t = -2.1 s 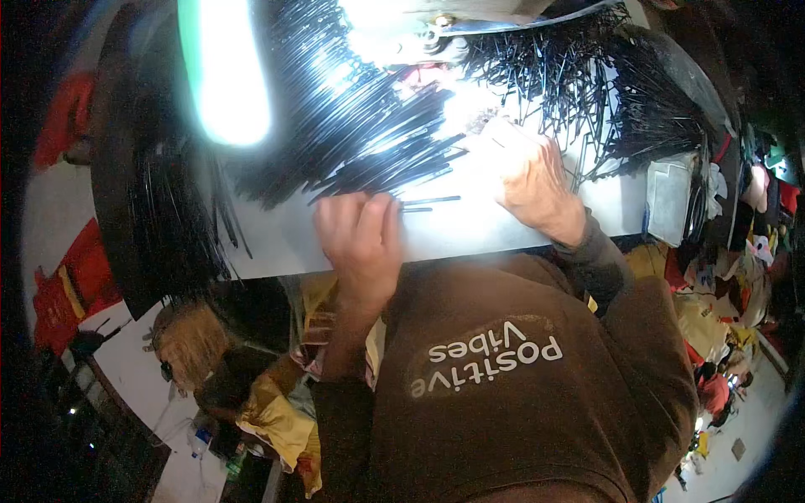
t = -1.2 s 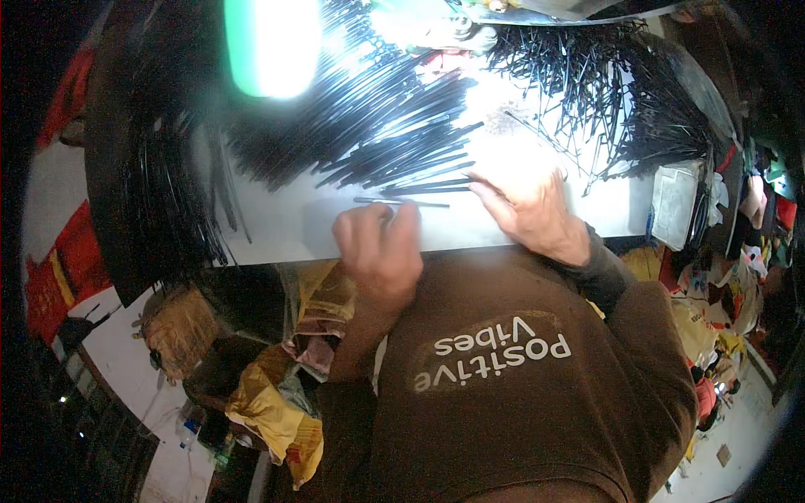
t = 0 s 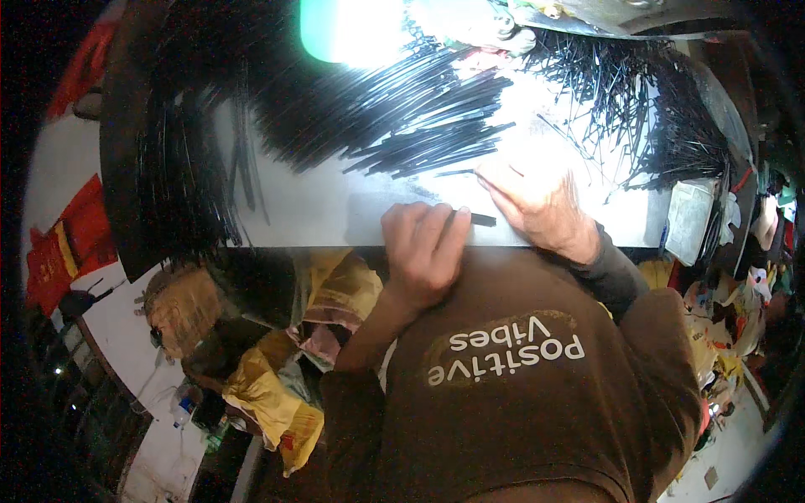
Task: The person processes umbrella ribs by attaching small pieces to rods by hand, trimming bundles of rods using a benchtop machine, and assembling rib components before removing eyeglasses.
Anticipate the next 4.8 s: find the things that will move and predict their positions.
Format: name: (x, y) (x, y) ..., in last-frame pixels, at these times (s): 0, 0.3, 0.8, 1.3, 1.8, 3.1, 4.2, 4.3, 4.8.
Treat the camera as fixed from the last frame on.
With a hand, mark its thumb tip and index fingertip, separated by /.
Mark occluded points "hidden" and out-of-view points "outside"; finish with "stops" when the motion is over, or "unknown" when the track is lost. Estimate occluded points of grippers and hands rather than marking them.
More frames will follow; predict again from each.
small bunch of black rods: (468, 218) (467, 218) (466, 216) (465, 215) (466, 214) (462, 202) (471, 166) (475, 145) hidden
left hand: (456, 233)/(462, 214) (458, 231)/(462, 215) (455, 228)/(461, 217) (457, 225)/(458, 216) (458, 223)/(458, 216) (450, 238)/(471, 211) (459, 156)/(466, 151) (454, 132)/(469, 129) (448, 80)/(448, 68)
right hand: (497, 185)/(486, 169) (498, 185)/(491, 168) (517, 165)/(512, 149) (501, 161)/(494, 146) (506, 177)/(502, 161) (536, 185)/(530, 168) (508, 187)/(505, 174) (524, 172)/(514, 162) (501, 109)/(494, 82)

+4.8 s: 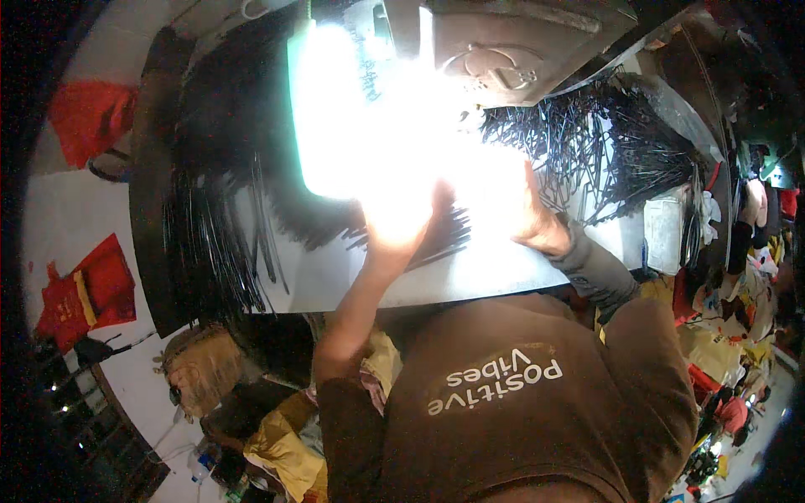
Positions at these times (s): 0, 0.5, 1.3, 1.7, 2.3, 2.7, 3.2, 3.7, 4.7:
large bundle of black rods: (208, 249) (208, 249) (208, 249) (208, 249) (208, 249) (191, 242) (188, 219) (217, 137) (132, 101)
left hand: (420, 163)/(420, 151) (430, 161)/(428, 147) (434, 129)/(439, 123) (453, 165)/(462, 131) (263, 258)/(249, 250) (226, 268)/(219, 262) (224, 216)/(217, 215) (213, 173)/(202, 126) (159, 110)/(151, 108)
right hand: (460, 184)/(451, 163) (458, 170)/(455, 157) (463, 132)/(459, 127) (473, 125)/(462, 127) (450, 152)/(443, 171) (454, 154)/(444, 171) (457, 159)/(443, 174) (459, 162)/(453, 163) (456, 166)/(446, 180)

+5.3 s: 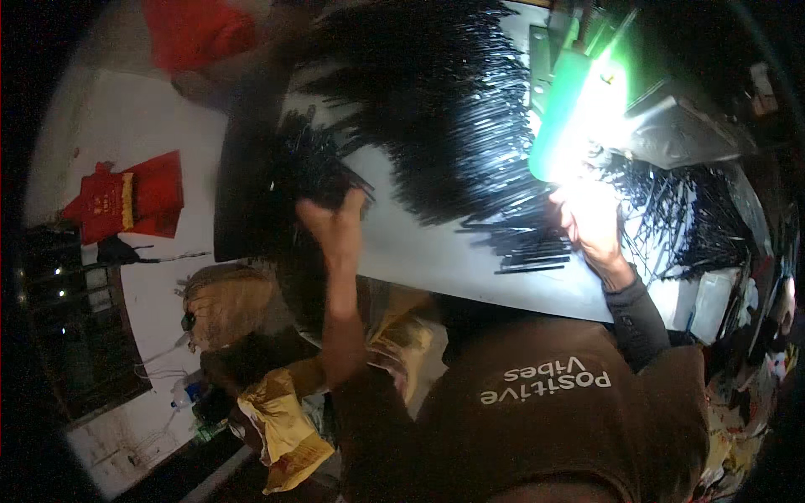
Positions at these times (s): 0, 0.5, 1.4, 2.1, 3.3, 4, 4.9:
handful of black rods: (421, 138) (427, 128) (362, 132) (307, 173) (319, 174) stops
short black rod: (558, 211) (555, 214) hidden hidden hidden (607, 248) (619, 235)
left hand: (355, 186)/(335, 174) (476, 161)/(474, 128) (403, 120)/(408, 101) (359, 145)/(362, 135) (543, 157)/(554, 134) (572, 173)/(588, 163) (531, 195)/(549, 175)
right hand: (571, 195)/(556, 201) (570, 197)/(554, 202) (574, 196)/(560, 201) (574, 193)/(560, 200) (597, 228)/(587, 230) (620, 259)/(624, 251) (615, 248)/(618, 240)

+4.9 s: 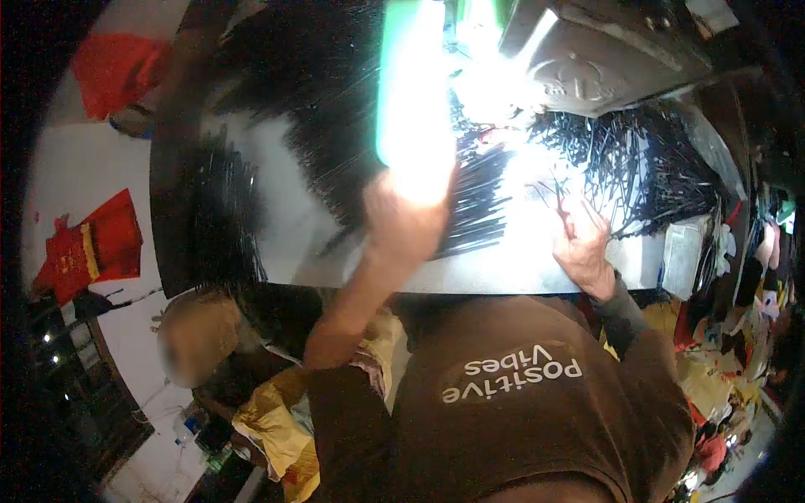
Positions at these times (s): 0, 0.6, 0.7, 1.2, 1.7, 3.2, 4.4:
short black rod: (558, 197) (520, 139) (519, 139) (525, 138) (529, 139) hidden hidden
left hand: (441, 174)/(456, 148) (474, 139)/(475, 121) (479, 141)/(483, 122) (480, 141)/(496, 122) (480, 128)/(484, 112) (469, 179)/(472, 174) (454, 112)/(473, 110)
right hand: (556, 213)/(558, 203) (502, 165)/(502, 151) (500, 164)/(500, 153) (508, 158)/(506, 151) (510, 155)/(508, 149) (525, 146)/(500, 145) (559, 130)/(539, 119)

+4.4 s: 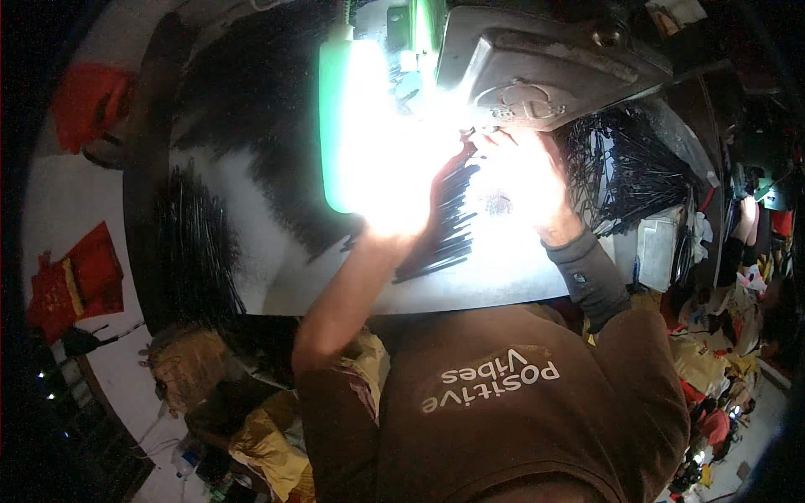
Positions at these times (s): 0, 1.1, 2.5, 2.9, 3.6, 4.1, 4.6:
thin black umbrella rib: hidden hidden hidden (513, 223) (506, 217) (492, 227) (479, 236)
small bunch of black rods: hidden hidden (456, 247) (440, 246) (433, 243) (435, 248) (449, 247)
left hand: (414, 131)/(433, 128) (419, 139)/(417, 135) (455, 169)/(461, 165) (460, 156)/(455, 146) (474, 146)/(469, 131) (465, 148)/(457, 143) (463, 153)/(452, 145)
right hand: (521, 139)/(501, 130) (521, 130)/(500, 130) (489, 172)/(480, 163) (478, 153)/(474, 155) (481, 138)/(470, 150) (484, 135)/(478, 160) (470, 185)/(466, 212)

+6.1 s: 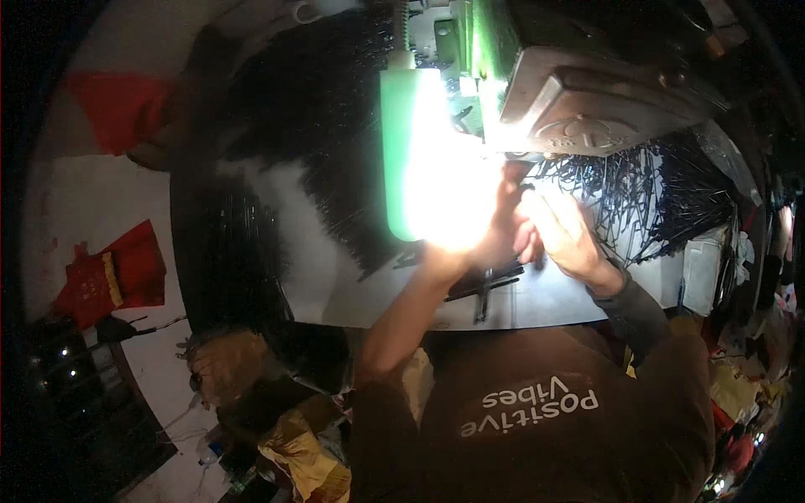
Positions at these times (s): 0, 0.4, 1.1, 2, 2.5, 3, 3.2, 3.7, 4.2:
small bunch of black rods: (485, 283) (268, 235) (290, 257) stops
small bunch of black rods: hidden (484, 279) (487, 261) hidden hidden hidden hidden hidden hidden
left hand: (493, 168)/(489, 165) (272, 219)/(264, 214) (492, 271)/(489, 263) (494, 188)/(502, 172) (492, 181)/(494, 171) (506, 169)/(509, 159) (511, 158)/(515, 154) (506, 182)/(515, 161) (600, 373)/(626, 260)
right hand: (529, 200)/(519, 223) (575, 206)/(574, 194) (573, 200)/(572, 190) (535, 211)/(528, 199) (520, 192)/(516, 179) (528, 181)/(522, 173) (532, 166)/(528, 157) (537, 165)/(528, 165) (530, 192)/(514, 174)

